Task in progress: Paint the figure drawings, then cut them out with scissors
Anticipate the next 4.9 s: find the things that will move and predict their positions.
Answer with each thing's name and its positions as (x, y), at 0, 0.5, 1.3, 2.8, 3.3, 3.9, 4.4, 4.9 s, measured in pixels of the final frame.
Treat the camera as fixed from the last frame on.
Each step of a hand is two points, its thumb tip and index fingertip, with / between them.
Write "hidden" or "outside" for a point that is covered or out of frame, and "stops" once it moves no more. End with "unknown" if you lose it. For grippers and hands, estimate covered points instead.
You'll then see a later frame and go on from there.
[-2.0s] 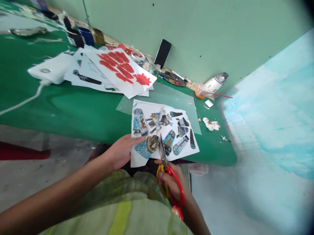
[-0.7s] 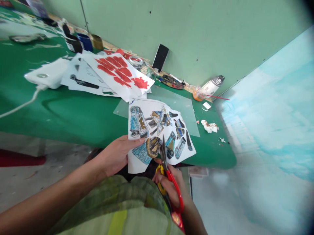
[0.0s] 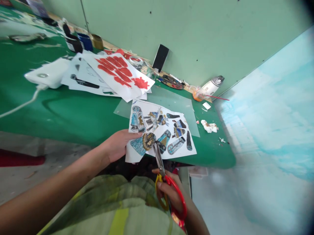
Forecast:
white sheet with painted figure drawings: (159, 131) (158, 130) (157, 131) stops
scissors with red and yellow handles: (163, 177) (172, 184) (174, 173) (171, 165) (169, 162) stops
left hand: (146, 135)/(149, 138) (143, 134)/(148, 136) (145, 135)/(148, 136) (141, 135)/(147, 133) (142, 134)/(147, 132) stops
right hand: (158, 184)/(152, 174) (166, 191)/(160, 184) (169, 182)/(162, 177) (173, 162)/(157, 167) (170, 160)/(155, 164) (167, 157)/(156, 161) stops

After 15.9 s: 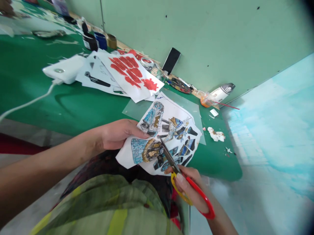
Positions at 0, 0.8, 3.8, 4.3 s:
white sheet with painted figure drawings: (161, 136) (161, 131) (161, 123) (161, 123)
scissors with red and yellow handles: (178, 172) hidden hidden (157, 151)
left hand: (150, 136)/(158, 138) (120, 115)/(140, 125) (148, 120)/(145, 115) (148, 120)/(145, 114)

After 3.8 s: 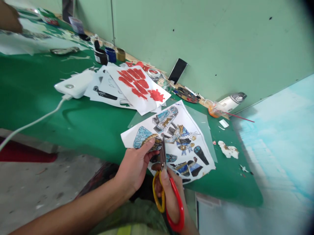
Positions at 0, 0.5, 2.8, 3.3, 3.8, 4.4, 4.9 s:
left hand: (156, 139)/(153, 131) (156, 139)/(153, 130) (161, 140)/(157, 135) (161, 140)/(158, 139) (160, 140)/(157, 140) (160, 140)/(157, 137) (161, 141)/(158, 137)

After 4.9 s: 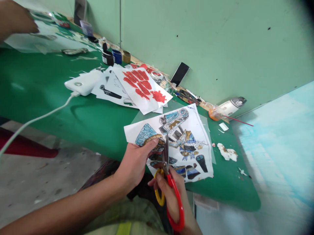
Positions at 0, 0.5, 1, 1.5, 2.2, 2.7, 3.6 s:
left hand: (163, 138)/(159, 134) (162, 138)/(159, 137) (162, 138)/(162, 137) (162, 138)/(162, 139) stops
right hand: (156, 170)/(153, 170) (157, 171)/(154, 171) (158, 170)/(153, 171) (159, 173)/(154, 169) (158, 179)/(153, 169) (157, 175)/(153, 168) (157, 178)/(153, 169)

